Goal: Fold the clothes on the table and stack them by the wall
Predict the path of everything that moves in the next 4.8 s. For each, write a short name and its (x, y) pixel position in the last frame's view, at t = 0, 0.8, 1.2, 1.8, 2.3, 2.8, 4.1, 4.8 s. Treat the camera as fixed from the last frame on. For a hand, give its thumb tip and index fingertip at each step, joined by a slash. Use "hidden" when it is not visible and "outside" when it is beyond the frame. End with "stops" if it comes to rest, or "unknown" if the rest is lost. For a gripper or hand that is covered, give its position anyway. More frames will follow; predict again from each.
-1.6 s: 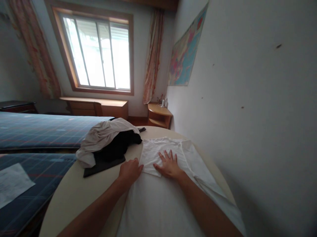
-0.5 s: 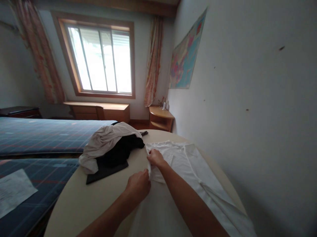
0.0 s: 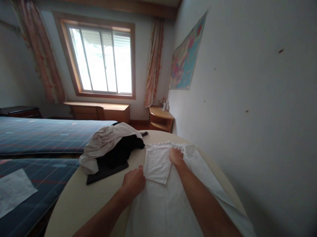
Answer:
white T-shirt: (174, 188) (174, 188) (174, 188) (174, 190) (175, 189) (177, 188) (191, 196) (173, 181)
left hand: (142, 177)/(141, 173) (142, 173)/(139, 174) (143, 173)/(139, 174) (142, 173)/(140, 174) (143, 176)/(143, 174) (148, 181)/(150, 172) (177, 207)/(180, 185) (157, 180)/(157, 176)
right hand: (173, 151)/(171, 151) (173, 152)/(171, 152) (173, 153)/(171, 152) (171, 155)/(172, 151) (153, 158)/(157, 155) (148, 162)/(148, 152) (182, 181)/(180, 166) unknown

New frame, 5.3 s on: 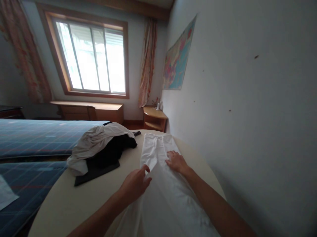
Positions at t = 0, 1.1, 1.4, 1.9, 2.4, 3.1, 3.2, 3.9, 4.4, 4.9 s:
white T-shirt: (163, 179) (165, 174) (166, 173) (165, 174) (165, 175) (166, 176) (167, 177) (168, 179) (162, 171) (161, 170)
left hand: (149, 180)/(149, 175) (153, 190)/(155, 189) (157, 191)/(157, 188) (158, 196)/(163, 178) (159, 196)/(163, 177) (159, 196)/(163, 178) (159, 196)/(163, 178) (158, 197)/(164, 176) (152, 181)/(151, 175) (145, 192)/(143, 178)
right hand: (166, 160)/(167, 153) (154, 147)/(153, 142) (155, 147)/(155, 142) (160, 146)/(160, 144) (168, 149)/(167, 149) (164, 157)/(167, 152) (166, 160)/(168, 156) (157, 163)/(159, 156) (155, 156)/(157, 150) (157, 162)/(156, 152)

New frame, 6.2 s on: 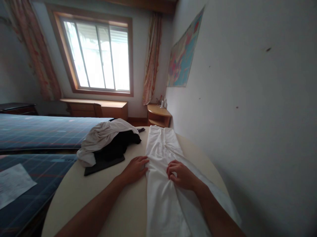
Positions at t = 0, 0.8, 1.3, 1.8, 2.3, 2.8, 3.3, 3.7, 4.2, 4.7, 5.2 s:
white T-shirt: (166, 168) (167, 170) (167, 173) (168, 174) (168, 175) (168, 176) (168, 177) (167, 177) (167, 177) (165, 171) (164, 170)
left hand: (146, 169)/(150, 161) (142, 165)/(145, 159) (143, 176)/(148, 167) (146, 189)/(152, 176) (146, 188)/(151, 176) (147, 185)/(145, 185) outside/(154, 221) (136, 234)/(146, 234) (148, 230)/(156, 231) (165, 215)/(171, 218) (166, 218)/(177, 202)
right hand: (172, 176)/(169, 180) (137, 236)/(140, 225) outside/(138, 236) (166, 195)/(167, 197) (170, 206)/(167, 196) outside/(156, 220) (170, 218)/(162, 208) (173, 216)/(162, 215) (169, 185)/(163, 182) (160, 154)/(158, 151) (166, 153)/(163, 150)

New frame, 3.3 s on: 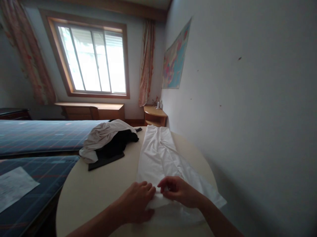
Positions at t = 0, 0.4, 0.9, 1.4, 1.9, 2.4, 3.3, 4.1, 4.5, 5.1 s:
left hand: (151, 217)/(152, 201) (137, 210)/(146, 210) (147, 207)/(154, 207) (161, 197)/(166, 199) (162, 199)/(172, 186) (160, 204)/(171, 184) (154, 190)/(160, 192) (164, 198)/(172, 196) (161, 204)/(173, 208) (158, 202)/(161, 202)
right hand: (165, 196)/(159, 189) (168, 195)/(158, 195) (164, 173)/(159, 172) (157, 150)/(155, 148) (162, 149)/(159, 147) (184, 160)/(186, 162) (166, 174)/(162, 166) (177, 166)/(177, 167) (181, 165)/(183, 167) (165, 166)/(162, 162)

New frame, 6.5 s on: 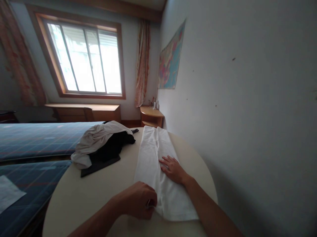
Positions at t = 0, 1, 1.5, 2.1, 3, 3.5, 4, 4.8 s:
left hand: (149, 212)/(153, 212) (136, 171)/(138, 164) (136, 168)/(138, 160) (137, 173)/(143, 168) (162, 209)/(165, 202) (157, 209)/(161, 179) (150, 232)/(158, 206) (142, 224)/(151, 208)
right hand: (162, 168)/(159, 161) (143, 230)/(137, 205) (133, 210)/(136, 210) (147, 220)/(140, 217) (165, 189)/(160, 174) (159, 180)/(157, 168) (160, 203)/(158, 181) (160, 206)/(155, 208)

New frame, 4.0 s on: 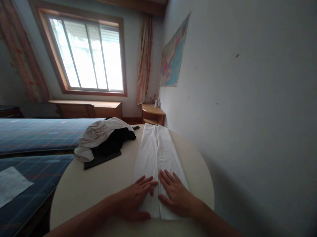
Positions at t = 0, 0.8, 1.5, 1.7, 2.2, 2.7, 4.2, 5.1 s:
white T-shirt: (158, 163) (158, 162) (158, 162) (159, 163) (159, 158) (158, 154) (157, 176) (157, 182)
left hand: (149, 220)/(156, 197) (141, 213)/(150, 199) (139, 187)/(143, 186) (139, 188)/(142, 188) (140, 160)/(140, 164) (143, 152)/(143, 147) (148, 185)/(150, 176) (149, 195)/(155, 188)
right hand: (159, 195)/(157, 175) (158, 198)/(154, 199) (192, 209)/(172, 198) (191, 206)/(178, 202) (179, 161)/(177, 163) (171, 155)/(169, 148) (163, 183)/(163, 177) (163, 194)/(159, 185)

